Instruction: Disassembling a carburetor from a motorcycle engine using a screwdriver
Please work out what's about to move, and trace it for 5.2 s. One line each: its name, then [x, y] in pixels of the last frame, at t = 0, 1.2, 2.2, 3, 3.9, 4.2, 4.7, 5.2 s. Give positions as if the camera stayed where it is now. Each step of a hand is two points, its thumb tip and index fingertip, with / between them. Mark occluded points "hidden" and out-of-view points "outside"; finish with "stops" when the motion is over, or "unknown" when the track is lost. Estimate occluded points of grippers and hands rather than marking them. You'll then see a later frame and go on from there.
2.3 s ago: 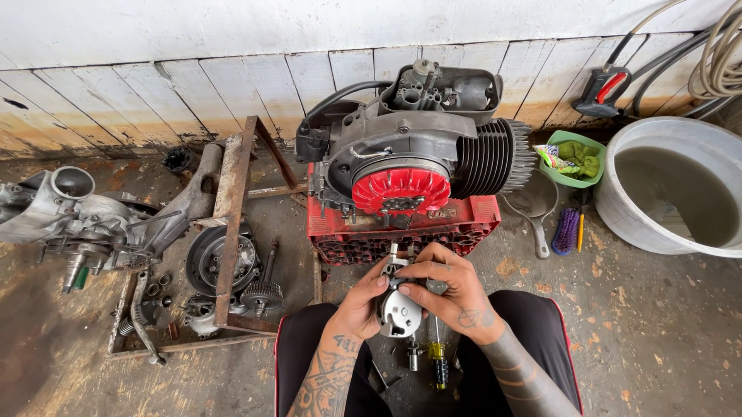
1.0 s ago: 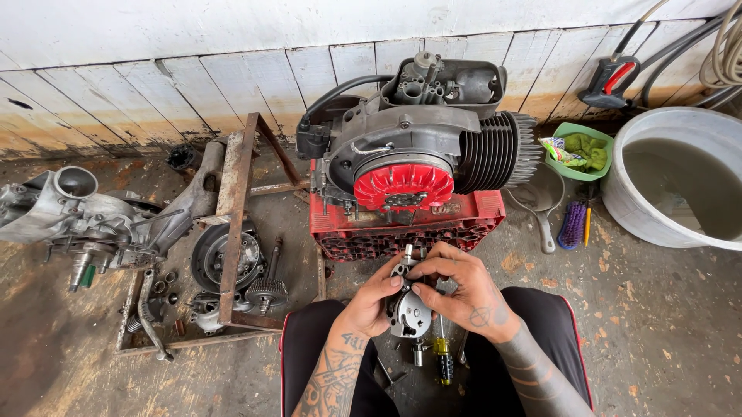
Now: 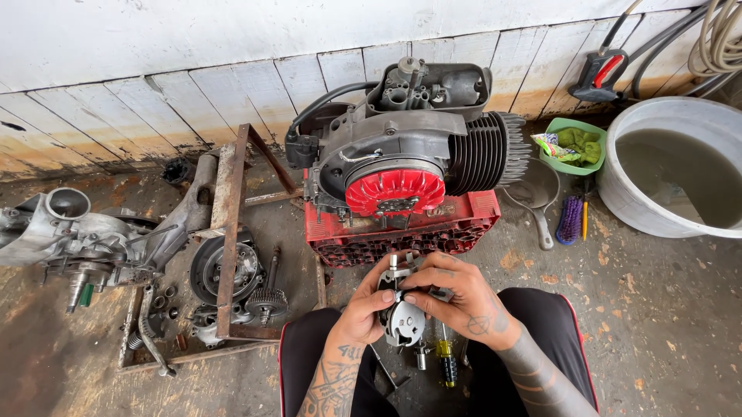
silver metal carburetor assembly with round plate: [402, 310] [388, 296] [400, 298] [389, 300] [391, 304] stops
left hand: [393, 297]/[408, 254] [381, 288]/[378, 254] [383, 286]/[392, 251] [371, 283]/[389, 252] [375, 288]/[394, 252] [376, 289]/[395, 253] [377, 293]/[398, 262] [371, 297]/[397, 265]
right hand: [413, 301]/[405, 289] [407, 294]/[401, 276] [412, 282]/[406, 274] [402, 288]/[399, 280] [404, 296]/[399, 286] stops

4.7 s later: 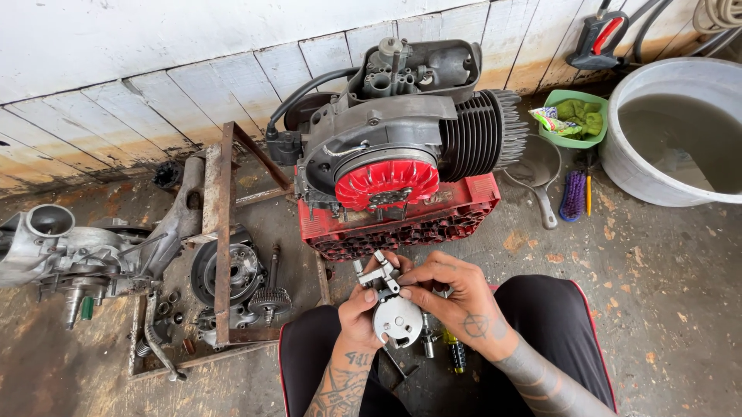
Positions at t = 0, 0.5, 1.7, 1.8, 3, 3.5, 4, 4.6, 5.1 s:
silver metal carburetor assembly with round plate: [392, 307] [388, 310] [335, 346] [335, 347] [307, 327] [311, 330] [330, 339] [365, 361] [380, 365]
small metal screw: hidden hidden hidden hidden hidden hidden hidden [393, 325] [390, 355]
left hand: [374, 295]/[395, 260] [368, 298]/[395, 263] [302, 330]/[337, 309] [299, 332]/[336, 310] [265, 314]/[310, 298] [267, 315]/[315, 302] [286, 309]/[338, 297] [318, 317]/[377, 312] [333, 314]/[392, 315]
right hand: [406, 294]/[401, 285] [405, 298]/[402, 289] [435, 303]/[434, 294] [439, 304]/[438, 296] [416, 349]/[414, 344] [404, 344]/[407, 347] [404, 337]/[406, 333] [406, 327]/[400, 324] [407, 365]/[394, 354]

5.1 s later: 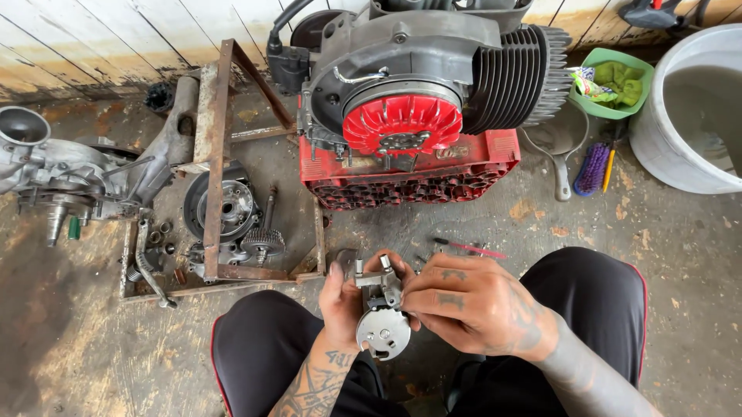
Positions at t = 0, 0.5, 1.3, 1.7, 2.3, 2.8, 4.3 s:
silver metal carburetor assembly with round plate: [381, 315] [388, 313] [391, 310] [405, 302] [419, 300] [421, 299] [388, 295]
small metal screw: [399, 306] [398, 305] [405, 294] [421, 279] [437, 273] [442, 281] hidden
left hand: [336, 259]/[399, 267] [344, 262]/[400, 259] [365, 271]/[397, 256] [390, 283]/[407, 243] [399, 269]/[421, 241] [392, 259]/[421, 241] [376, 259]/[390, 255]
right hand: [415, 318]/[404, 306] [416, 315]/[404, 302] [421, 303]/[412, 289] [429, 289]/[428, 280] [442, 276]/[446, 282] [454, 290]/[447, 275] [479, 247]/[476, 259]

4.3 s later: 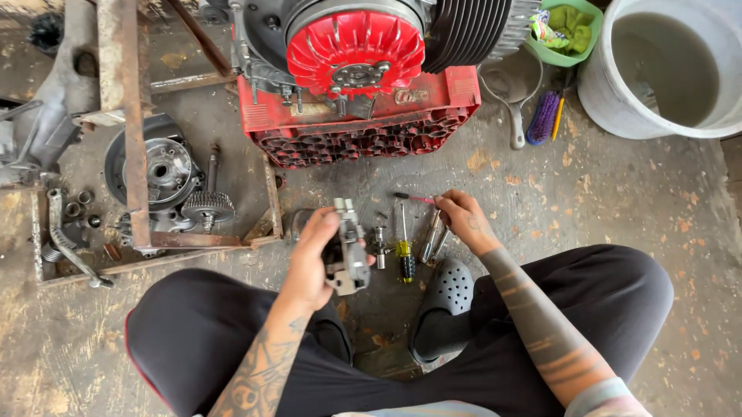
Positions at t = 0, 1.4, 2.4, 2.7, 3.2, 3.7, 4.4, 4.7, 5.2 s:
silver metal carburetor assembly with round plate: [348, 253] [295, 234] [276, 235] [269, 241] [263, 253] [273, 254] [298, 261] [295, 260] [317, 272]
large dark-handled screwdriver: [431, 235] [431, 235] [431, 235] [431, 235] [431, 235] [431, 235] [441, 226] [445, 220] [457, 200]
left hand: [333, 215]/[348, 211] [255, 208]/[288, 191] [230, 211]/[268, 210] [223, 223]/[257, 222] [215, 235]/[250, 231] [226, 233]/[262, 229] [251, 233]/[281, 233] [242, 237]/[281, 228] [289, 238]/[316, 225]
right hand: [438, 199]/[435, 211] [396, 267]/[392, 259] [460, 261]/[457, 256] [460, 258]/[458, 251] [463, 259]/[460, 252] [451, 267]/[436, 244] [428, 262]/[429, 247] [432, 241]/[439, 228] [478, 197]/[475, 181]

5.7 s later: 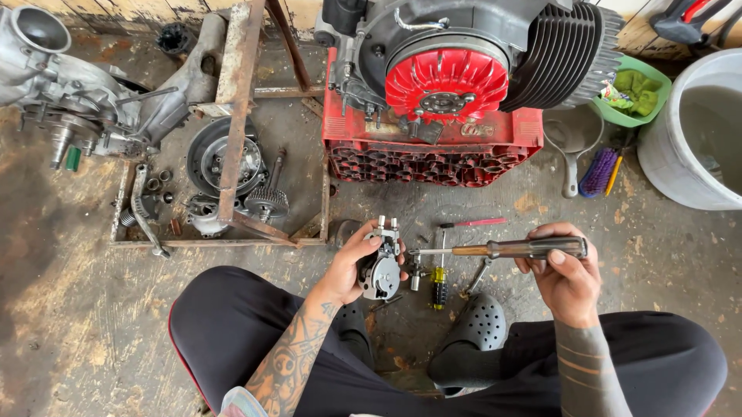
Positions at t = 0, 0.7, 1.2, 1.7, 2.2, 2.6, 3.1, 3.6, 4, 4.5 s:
large dark-handled screwdriver: [504, 249] [488, 248] [482, 246] [490, 249] [492, 256] [486, 266] [491, 272] [478, 268] stops
left hand: [376, 238]/[394, 224] [382, 240]/[395, 226] [384, 244]/[391, 229] [389, 249]/[392, 233] [377, 248]/[389, 223] [374, 249]/[386, 223] [385, 262]/[392, 232] [385, 260]/[391, 236] [396, 258]/[395, 235] [396, 260]/[395, 236]
right hand: [554, 257]/[537, 232] [542, 258]/[526, 235] [528, 250]/[516, 237] [549, 251]/[544, 201] [547, 275]/[565, 212] [534, 284]/[539, 227] [542, 270]/[553, 228] [532, 273]/[527, 235] [520, 266]/[517, 232] [523, 261]/[511, 234]

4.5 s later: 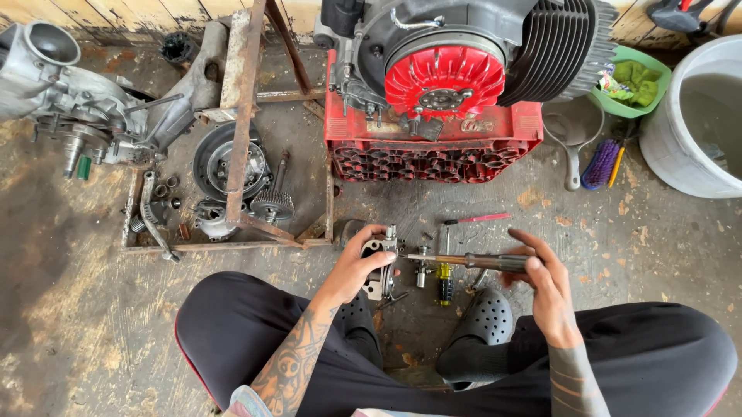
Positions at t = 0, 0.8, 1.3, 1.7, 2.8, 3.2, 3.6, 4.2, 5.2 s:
right hand: [523, 256]/[511, 228] [522, 258]/[511, 229] [527, 256]/[518, 229] [518, 264]/[520, 228] [520, 264]/[518, 227] [521, 260]/[511, 235] [518, 261]/[509, 233] [520, 257]/[514, 229] [496, 285]/[503, 259]

